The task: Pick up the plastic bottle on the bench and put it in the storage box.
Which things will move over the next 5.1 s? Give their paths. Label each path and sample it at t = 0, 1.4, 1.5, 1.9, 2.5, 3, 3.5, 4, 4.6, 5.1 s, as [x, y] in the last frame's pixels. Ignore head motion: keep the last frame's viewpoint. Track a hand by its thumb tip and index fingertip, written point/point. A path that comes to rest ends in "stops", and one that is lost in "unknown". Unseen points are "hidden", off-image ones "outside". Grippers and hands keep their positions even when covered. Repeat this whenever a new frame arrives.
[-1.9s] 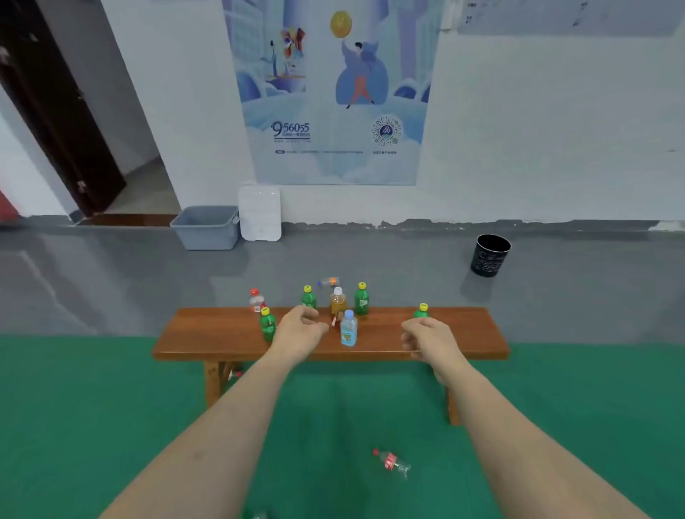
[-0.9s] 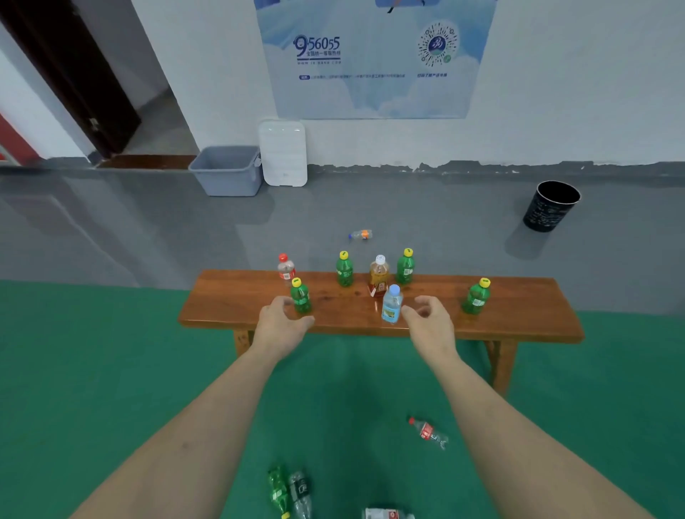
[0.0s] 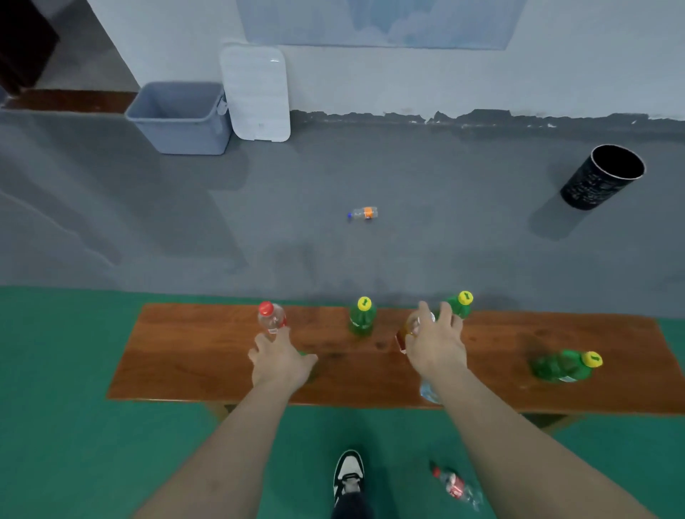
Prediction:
clear cola bottle with red label: [273, 319] [288, 331] [289, 332] [225, 394] outside outside outside outside outside [108, 34]
green soda bottle with yellow cap: hidden [283, 374] [279, 380] [176, 518] outside outside outside outside outside [100, 38]
green soda bottle with yellow cap: [363, 316] [356, 337] [358, 336] [329, 446] outside outside outside outside outside [137, 34]
amber tea bottle with red and gold label: [412, 330] [358, 388] [361, 390] outside outside outside outside outside outside [121, 45]
left hand: [314, 351]/[285, 327] [284, 324]/[282, 324] [290, 321]/[284, 325] [225, 390]/[210, 396] outside outside outside outside outside [105, 34]/[107, 33]
right hand: [410, 331]/[423, 302] [361, 337]/[360, 318] [361, 329]/[363, 318] [336, 438]/[346, 420] outside outside outside outside outside [139, 41]/[147, 44]

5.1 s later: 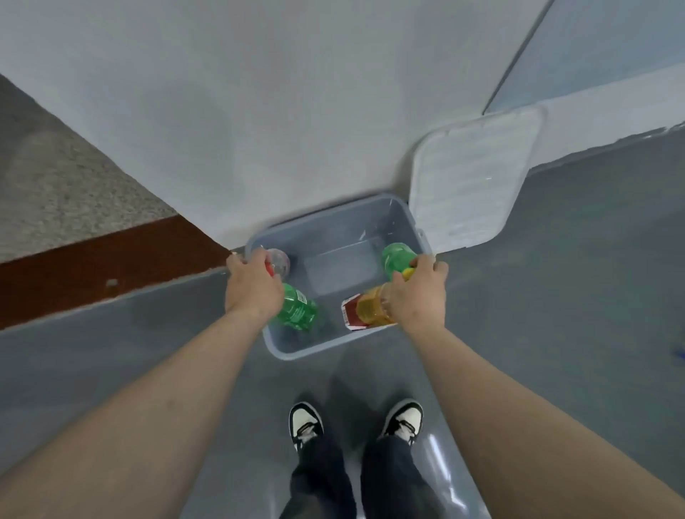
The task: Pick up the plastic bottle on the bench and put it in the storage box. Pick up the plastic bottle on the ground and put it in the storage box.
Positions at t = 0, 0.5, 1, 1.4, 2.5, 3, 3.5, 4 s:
clear cola bottle with red label: [275, 263] [300, 288] [307, 301] [343, 277] hidden hidden hidden hidden
green soda bottle with yellow cap: [294, 308] [313, 313] [309, 324] [331, 316] hidden hidden hidden hidden
green soda bottle with yellow cap: [399, 260] [354, 287] [336, 300] [372, 278] hidden hidden hidden hidden
amber tea bottle with red and gold label: [369, 308] [339, 314] [333, 319] [371, 304] hidden hidden hidden hidden
left hand: [276, 273]/[268, 263] [303, 299]/[299, 291] [296, 312]/[295, 297] [341, 281]/[338, 278] unknown
right hand: [402, 273]/[414, 267] [355, 298]/[360, 291] [347, 311]/[349, 305] [398, 284]/[395, 284] unknown

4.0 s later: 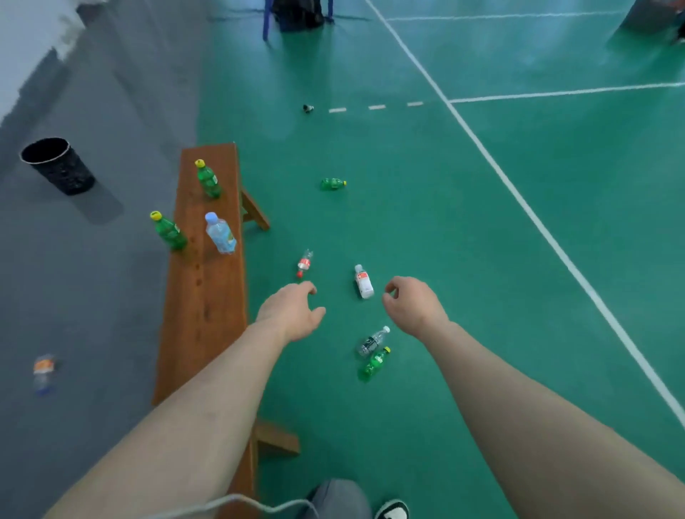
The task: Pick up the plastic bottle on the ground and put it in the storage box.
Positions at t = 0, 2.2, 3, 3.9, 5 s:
green soda bottle with yellow cap: [376, 364] [376, 364] [341, 341] [347, 328] outside
clear water bottle with dark green label: [372, 342] [372, 342] [348, 324] [354, 310] outside
water bottle with white and red label: [364, 281] [364, 281] [310, 276] [349, 283] [310, 513]
clear cola bottle with red label: [305, 263] [305, 263] [305, 263] [338, 274] [266, 445]
left hand: [324, 305]/[314, 289] [365, 321]/[365, 344] [350, 316]/[351, 327] [352, 305]/[358, 314] outside
right hand: [389, 292]/[388, 292] [369, 277]/[351, 285] [319, 274]/[305, 271] [356, 285]/[344, 282] outside/[281, 511]

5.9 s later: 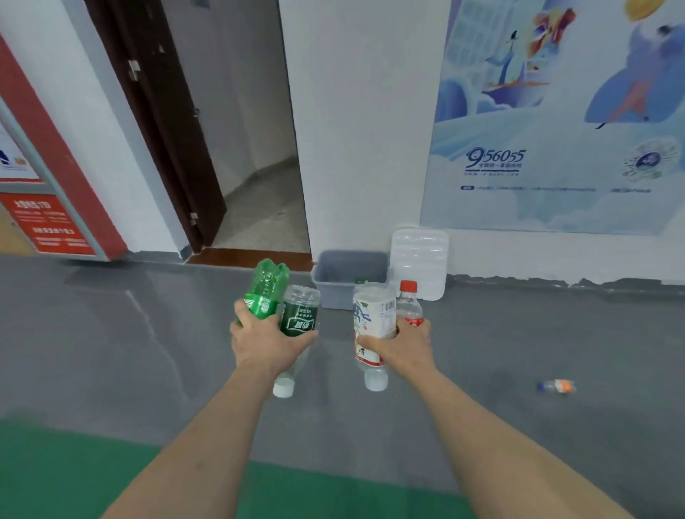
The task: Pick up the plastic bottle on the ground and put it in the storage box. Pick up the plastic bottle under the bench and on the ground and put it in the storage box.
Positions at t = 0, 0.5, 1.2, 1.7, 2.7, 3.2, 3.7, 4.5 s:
green soda bottle with yellow cap: [264, 291] [279, 208] [303, 182] [323, 182] [343, 262] [344, 273] [357, 264] hidden
clear water bottle with dark green label: [296, 324] [297, 227] [310, 195] [328, 193] [347, 270] [353, 281] [359, 270] hidden
water bottle with white and red label: [375, 329] [344, 234] [348, 198] [355, 197] [361, 275] [363, 285] [369, 265] hidden
clear cola bottle with red label: [409, 310] [366, 227] [365, 196] [368, 196] [372, 274] [373, 271] [373, 267] hidden
left hand: [314, 329]/[286, 327] [308, 229]/[292, 229] [315, 197]/[307, 198] [332, 194]/[324, 196] [351, 270]/[345, 272] [354, 281]/[347, 281] [357, 269]/[357, 269] [429, 250]/[440, 251]
right hand: [359, 338]/[378, 322] [332, 230]/[349, 232] [339, 195]/[353, 197] [347, 192]/[359, 198] [356, 272]/[366, 278] [357, 284]/[370, 289] [371, 269]/[370, 273] [426, 273]/[423, 279]

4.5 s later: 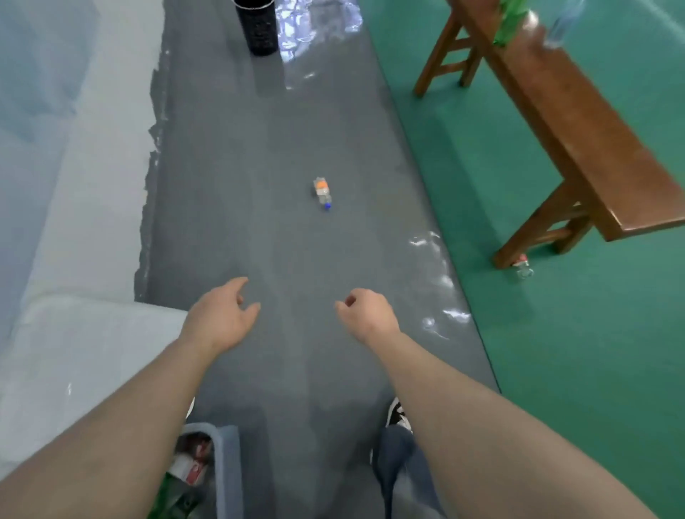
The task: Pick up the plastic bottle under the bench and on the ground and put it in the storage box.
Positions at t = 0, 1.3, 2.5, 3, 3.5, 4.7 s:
clear cola bottle with red label: [521, 264] [521, 264] [469, 257] [391, 174] [371, 166] [383, 49]
clear bottle with orange label and blue cap: [322, 192] [322, 192] [322, 192] [322, 192] [319, 193] [333, 81]
left hand: [257, 301]/[244, 276] [462, 219]/[455, 211] [435, 217]/[427, 213] [334, 188]/[328, 191] [332, 174]/[328, 179] [356, 41]/[346, 49]
right hand: [342, 303]/[346, 311] [519, 253]/[524, 255] [458, 258]/[464, 266] [390, 181]/[396, 177] [374, 168]/[377, 165] [378, 46]/[384, 48]

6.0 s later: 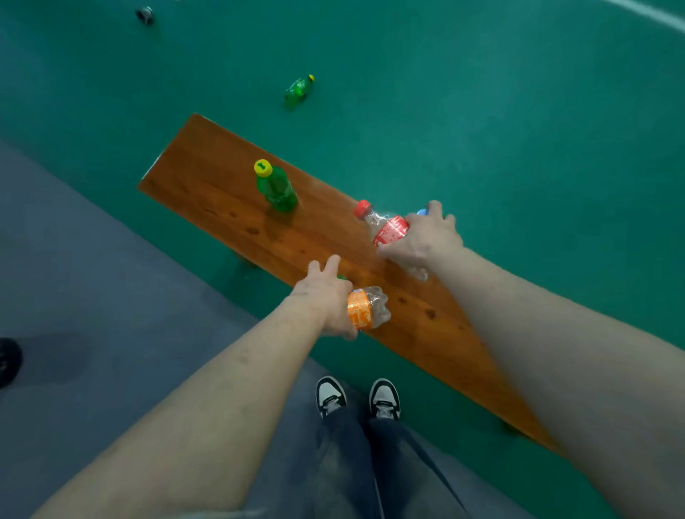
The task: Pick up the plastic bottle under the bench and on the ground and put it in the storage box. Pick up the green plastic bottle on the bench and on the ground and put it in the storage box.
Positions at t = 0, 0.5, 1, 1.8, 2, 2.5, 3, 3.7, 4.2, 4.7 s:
clear cola bottle with red label: [391, 233] [395, 250] [142, 394] hidden hidden outside outside outside outside outside
clear bottle with orange label and blue cap: [362, 307] [335, 304] [30, 480] hidden hidden outside outside outside outside outside
green soda bottle with yellow cap: [342, 278] [208, 373] outside hidden hidden hidden outside outside outside hidden
light blue bottle with blue cap: [422, 215] [431, 235] [182, 337] hidden hidden hidden hidden hidden outside outside
left hand: [356, 335]/[347, 294] [340, 332]/[315, 303] outside unknown
right hand: [379, 247]/[407, 228] [377, 271]/[406, 250] [72, 508]/[129, 417] unknown

